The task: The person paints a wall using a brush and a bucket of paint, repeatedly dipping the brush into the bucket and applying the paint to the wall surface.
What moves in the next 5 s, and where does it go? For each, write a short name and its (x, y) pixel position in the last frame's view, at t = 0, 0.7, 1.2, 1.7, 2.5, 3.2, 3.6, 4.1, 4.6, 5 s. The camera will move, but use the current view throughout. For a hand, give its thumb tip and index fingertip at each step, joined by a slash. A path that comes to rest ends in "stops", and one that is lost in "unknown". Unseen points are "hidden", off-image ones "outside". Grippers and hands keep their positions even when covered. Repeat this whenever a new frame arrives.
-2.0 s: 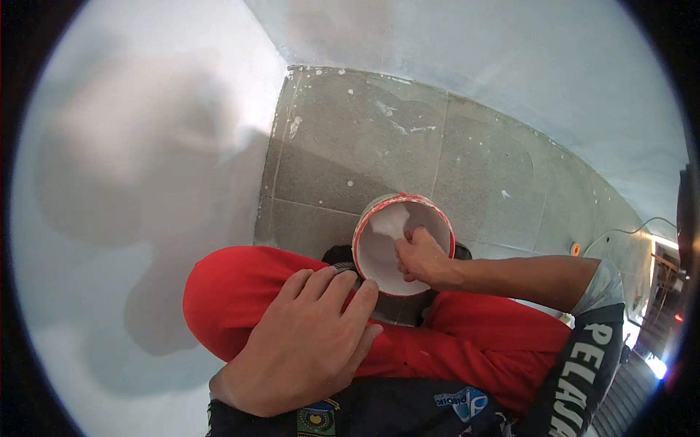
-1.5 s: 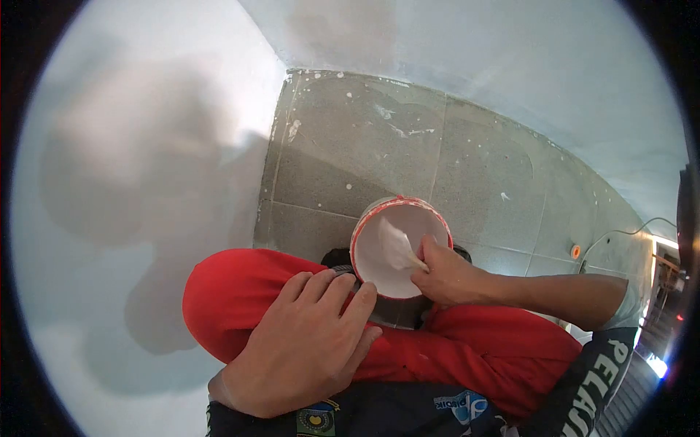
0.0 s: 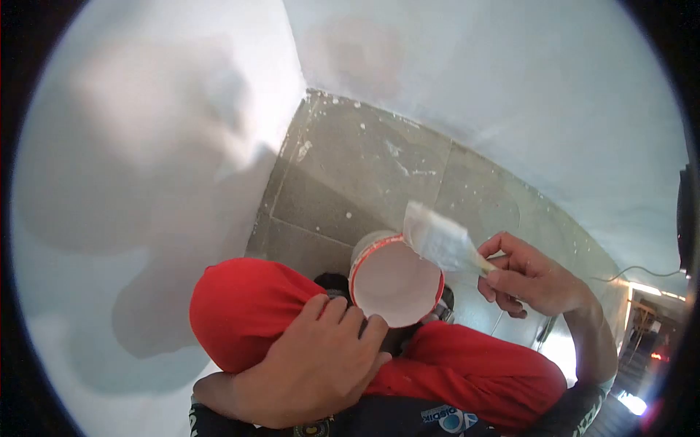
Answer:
white paint brush: (446, 243) (318, 107) (317, 99) (316, 106) (316, 104) (307, 49) (300, 47) (310, 74) (333, 13) (338, 89)
left hand: (381, 355)/(369, 325) (361, 358)/(357, 329) (349, 367)/(360, 328) (357, 354)/(363, 324) (353, 373)/(358, 345) (356, 391)/(363, 355) (359, 399)/(368, 366) (360, 392)/(366, 361) (368, 391)/(372, 361) (369, 403)/(377, 363)
right hand: (488, 278)/(481, 266) (320, 118)/(315, 123) (313, 105)/(309, 110) (313, 114)/(310, 121) (311, 115)/(311, 119) (296, 64)/(302, 66) (290, 60)/(288, 62) (304, 85)/(302, 91) (323, 43)/(323, 47) (332, 95)/(331, 102)

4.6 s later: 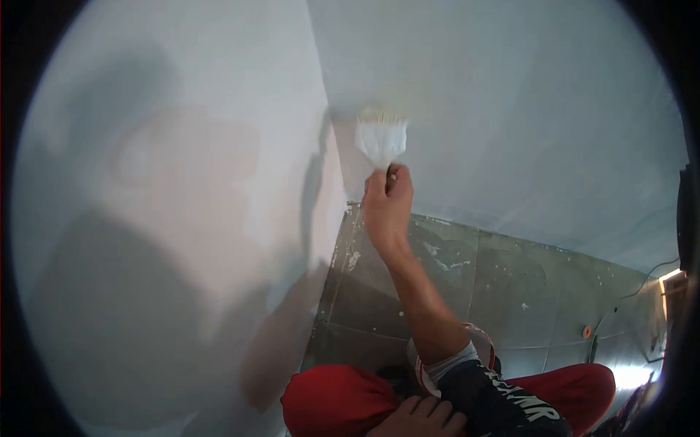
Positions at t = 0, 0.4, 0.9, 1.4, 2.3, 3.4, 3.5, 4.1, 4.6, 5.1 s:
white paint brush: (382, 143) (381, 203) (401, 127) (388, 201) (399, 143) (486, 281) (487, 328) (452, 356) (441, 350) (440, 345)
left hand: outside/(457, 420) outside/(461, 420) outside/(461, 430) outside/(465, 427) outside/(464, 425) (464, 434)/(463, 411) (465, 428)/(462, 404) (475, 408)/(466, 382) (476, 403)/(467, 381) (471, 408)/(463, 383)
right hand: (377, 173)/(377, 176) (377, 210)/(376, 216) (394, 157)/(393, 163) (383, 212)/(382, 217) (392, 167)/(391, 174) (521, 290)/(521, 286) (518, 328)/(520, 324) (472, 364)/(464, 350) (458, 363)/(450, 351) (454, 362)/(447, 350)

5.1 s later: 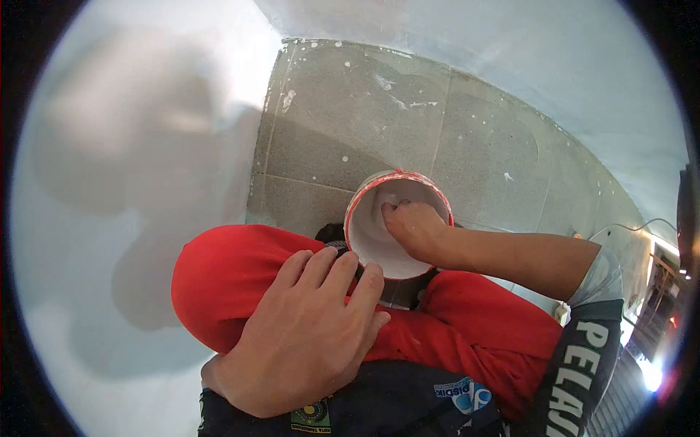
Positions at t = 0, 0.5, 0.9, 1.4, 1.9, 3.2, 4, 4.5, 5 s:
white paint brush: (386, 202) (389, 200) (394, 217) (428, 224) (453, 234) (529, 119) (526, 134) (520, 135) (448, 34)
left hand: (379, 315)/(371, 267) (377, 319)/(368, 270) (379, 318)/(369, 268) (382, 316)/(372, 264) (377, 308)/(368, 257) (388, 267)/(381, 228) (386, 272)/(376, 230) (383, 284)/(370, 239) (395, 331)/(387, 288)
right hand: (404, 229)/(395, 211) (403, 228)/(394, 211) (419, 226)/(422, 219) (469, 209)/(471, 221) (485, 221)/(492, 242) (538, 141)/(529, 151) (533, 155)/(525, 165) (530, 155)/(522, 164) (468, 62)/(455, 70)

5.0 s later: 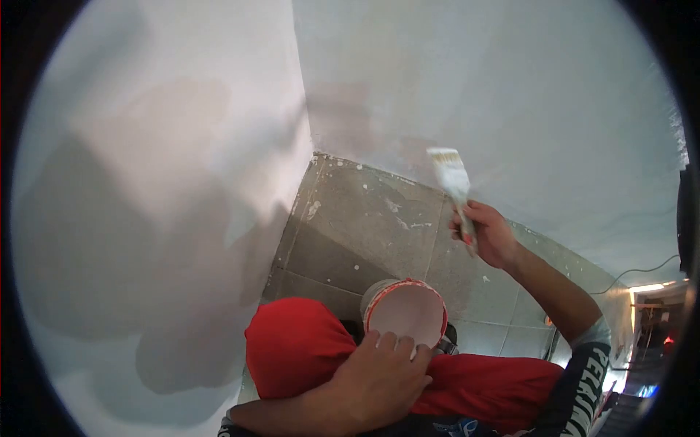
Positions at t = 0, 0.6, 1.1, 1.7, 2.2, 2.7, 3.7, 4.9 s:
white paint brush: (454, 184) (383, 159) (420, 57) (379, 158) (388, 124) (378, 160) (415, 160) (438, 119)
left hand: (421, 377)/(414, 351) (416, 408)/(424, 374) unknown
right hand: (464, 204)/(455, 209) (374, 174)/(374, 177) (404, 91)/(402, 98) (374, 165)/(371, 170) (380, 140)/(376, 145) (371, 167)/(368, 173) (413, 168)/(411, 172) (431, 134)/(431, 141)

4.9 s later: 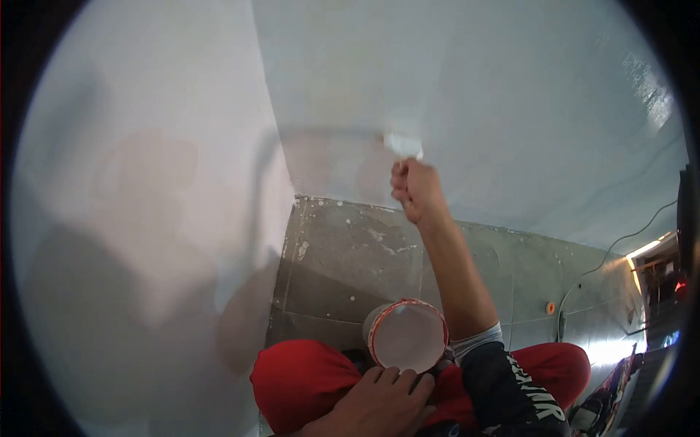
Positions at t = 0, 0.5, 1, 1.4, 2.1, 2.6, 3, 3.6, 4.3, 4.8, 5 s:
white paint brush: (405, 147) (401, 168) (451, 58) (400, 150) (371, 65) (336, 88) (320, 137) (293, 14) (347, 147) (367, 202) (427, 235)
left hand: (431, 405)/(423, 378) (427, 408)/(425, 379) (425, 407)/(422, 379) (427, 407)/(425, 379) (421, 404)/(417, 375) (417, 408)/(414, 378) (407, 402)/(405, 373) (404, 397)/(400, 370) (400, 400)/(396, 373) (401, 394)/(392, 369) (399, 377)/(388, 356)
right hand: (400, 162)/(401, 169) (398, 187)/(398, 189) (438, 89)/(436, 93) (394, 170)/(391, 174) (364, 98)/(361, 104) (330, 108)/(329, 109) (313, 158)/(312, 162) (267, 40)/(259, 50) (249, 38)/(250, 49) (383, 212)/(386, 218) (445, 239)/(449, 248)

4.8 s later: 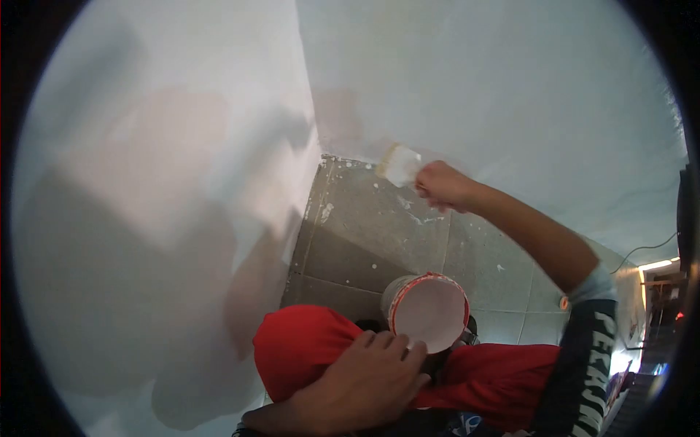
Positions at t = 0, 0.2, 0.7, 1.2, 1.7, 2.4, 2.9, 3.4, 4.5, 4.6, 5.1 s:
white paint brush: (402, 167) (463, 209) (435, 214) (422, 212) (449, 223) (446, 212) (489, 263) (521, 282) (524, 304) stops
white paint bucket with red rim: (427, 312) (427, 312) (427, 312) (427, 312) (427, 312) (427, 312) (427, 312) (460, 300) (500, 291) stops
left hand: (424, 378)/(417, 349) (424, 359)/(415, 336) (554, 396)/(543, 385) (585, 394)/(588, 382) (627, 344)/(622, 357) (581, 373)/(576, 378) (400, 270)/(386, 289) (440, 256)/(430, 294) (491, 269)/(485, 266) stops
right hand: (418, 179)/(421, 186) (481, 216)/(483, 226) (441, 231)/(441, 235) (426, 231)/(426, 233) (451, 233)/(446, 232) (461, 225)/(457, 233) (518, 259)/(508, 270) (545, 280)/(545, 284) (536, 299)/(531, 297) stops

